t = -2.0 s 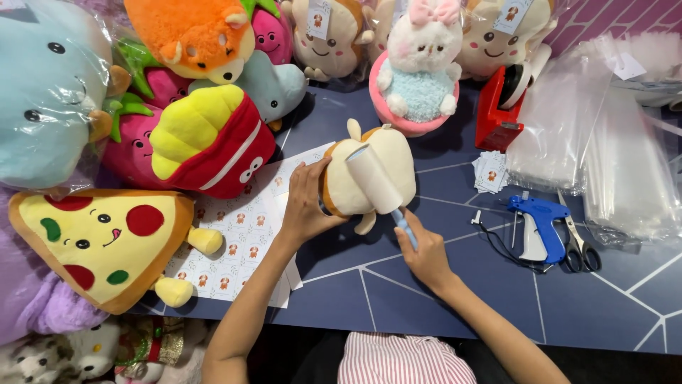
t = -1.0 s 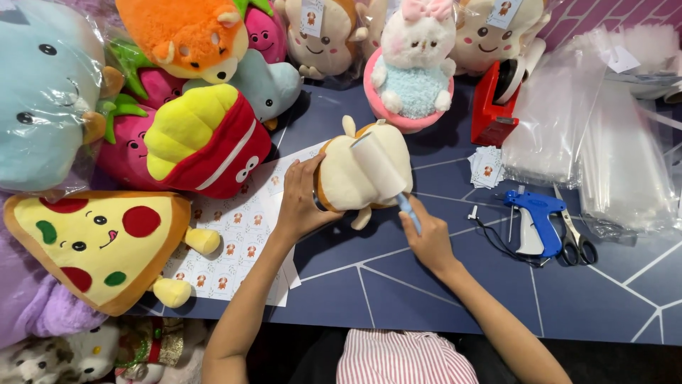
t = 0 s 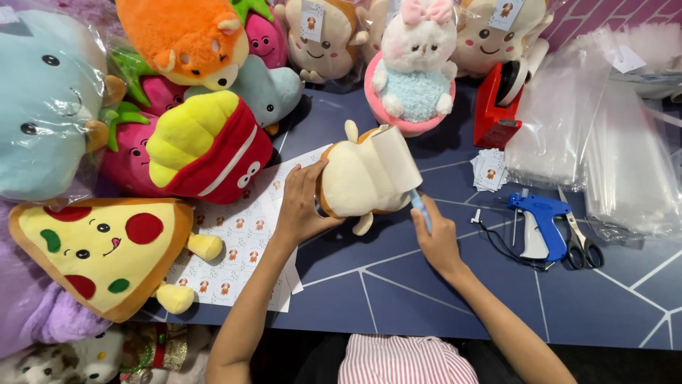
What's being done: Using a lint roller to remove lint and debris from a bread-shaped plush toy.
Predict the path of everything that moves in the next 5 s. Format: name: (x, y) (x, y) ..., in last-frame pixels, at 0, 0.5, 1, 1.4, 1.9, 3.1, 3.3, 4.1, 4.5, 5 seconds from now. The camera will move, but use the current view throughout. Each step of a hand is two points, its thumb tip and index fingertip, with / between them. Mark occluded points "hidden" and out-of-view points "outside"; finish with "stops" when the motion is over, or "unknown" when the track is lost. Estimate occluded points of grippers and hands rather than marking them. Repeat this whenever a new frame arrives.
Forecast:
lint roller with blue handle: (401, 169) (412, 163) (416, 165) (418, 163) (416, 165) (375, 191) (410, 168) (382, 182) (383, 182) (391, 174)
right hand: (413, 211)/(416, 197) (424, 207)/(423, 197) (426, 208)/(424, 202) (429, 207)/(425, 201) (426, 209)/(423, 203) (396, 228)/(403, 222) (421, 210)/(421, 214) (405, 221)/(411, 219) (406, 218)/(412, 221) (409, 215)/(413, 219)

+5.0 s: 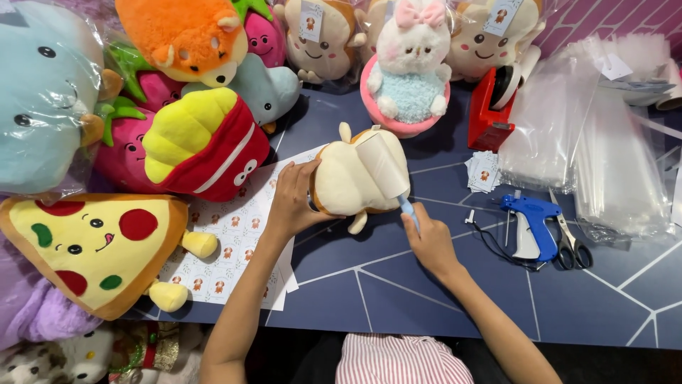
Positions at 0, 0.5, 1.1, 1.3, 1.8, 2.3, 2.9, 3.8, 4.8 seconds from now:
bread-shaped plush toy: (360, 173) (361, 173) (361, 173) (361, 174) (362, 173) (358, 174) (348, 179) (347, 174) (337, 164)
lint roller with blue handle: (388, 174) (400, 168) (396, 170) (390, 175) (391, 173) (384, 176) (406, 168) (393, 176) (390, 179)
left hand: (345, 217)/(322, 160) (345, 217)/(322, 161) (347, 217)/(323, 161) (346, 217)/(322, 161) (346, 217)/(323, 162) (338, 215)/(316, 162) (324, 216)/(303, 151) (336, 205)/(299, 153) (329, 200)/(282, 147)

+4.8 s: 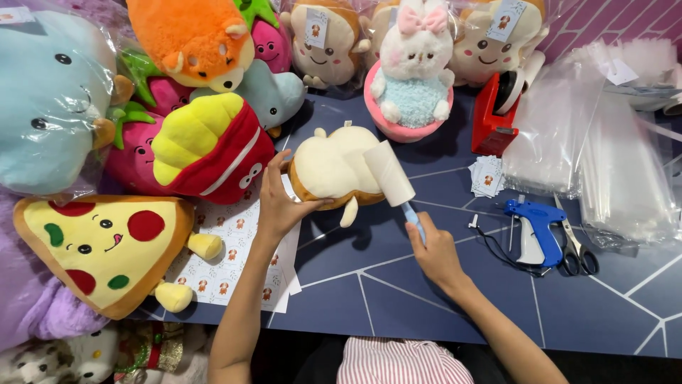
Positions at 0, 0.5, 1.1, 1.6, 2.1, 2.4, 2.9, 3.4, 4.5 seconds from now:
bread-shaped plush toy: (340, 167) (339, 166) (344, 169) (345, 171) (352, 175) stops
lint roller with blue handle: (393, 182) (376, 197) (372, 202) (385, 188) (394, 179) (380, 194) (390, 166) (383, 154) (385, 161)
left hand: (332, 203)/(287, 151) (333, 204)/(289, 151) (340, 208)/(299, 159) (344, 212)/(306, 163) (347, 215)/(314, 169) (346, 216)/(318, 171) stops
right hand: (410, 226)/(412, 228) (396, 235)/(402, 237) (394, 238)/(400, 239) (400, 224)/(403, 231) (411, 221)/(409, 227) (402, 228)/(407, 232) (412, 208)/(411, 204) (408, 191)/(407, 189) (406, 203)/(409, 196)

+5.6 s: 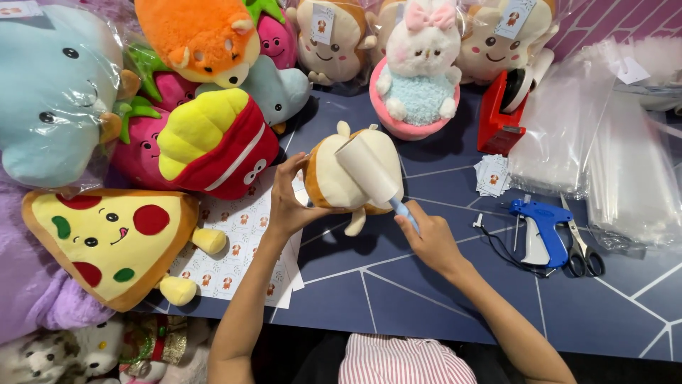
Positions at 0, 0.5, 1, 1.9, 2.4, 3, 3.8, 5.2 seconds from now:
bread-shaped plush toy: (354, 173) (352, 168) (351, 168) (351, 166) (342, 169) (331, 167) stops
lint roller with blue handle: (374, 178) (358, 193) (360, 198) (374, 185) (388, 175) (377, 182) (368, 200) (372, 199)
left hand: (342, 208)/(302, 155) (339, 194)/(290, 147) (338, 190)/(287, 148) (344, 192)/(285, 151) (340, 194)/(281, 151) (343, 198)/(294, 160) (341, 195)/(295, 162) (338, 195)/(295, 163)
right hand: (397, 217)/(404, 221) (386, 231)/(394, 233) (386, 235)/(395, 234) (391, 226)/(399, 222) (405, 215)/(408, 219) (395, 224)/(398, 228) (393, 232)/(398, 225) (400, 225)/(404, 219)

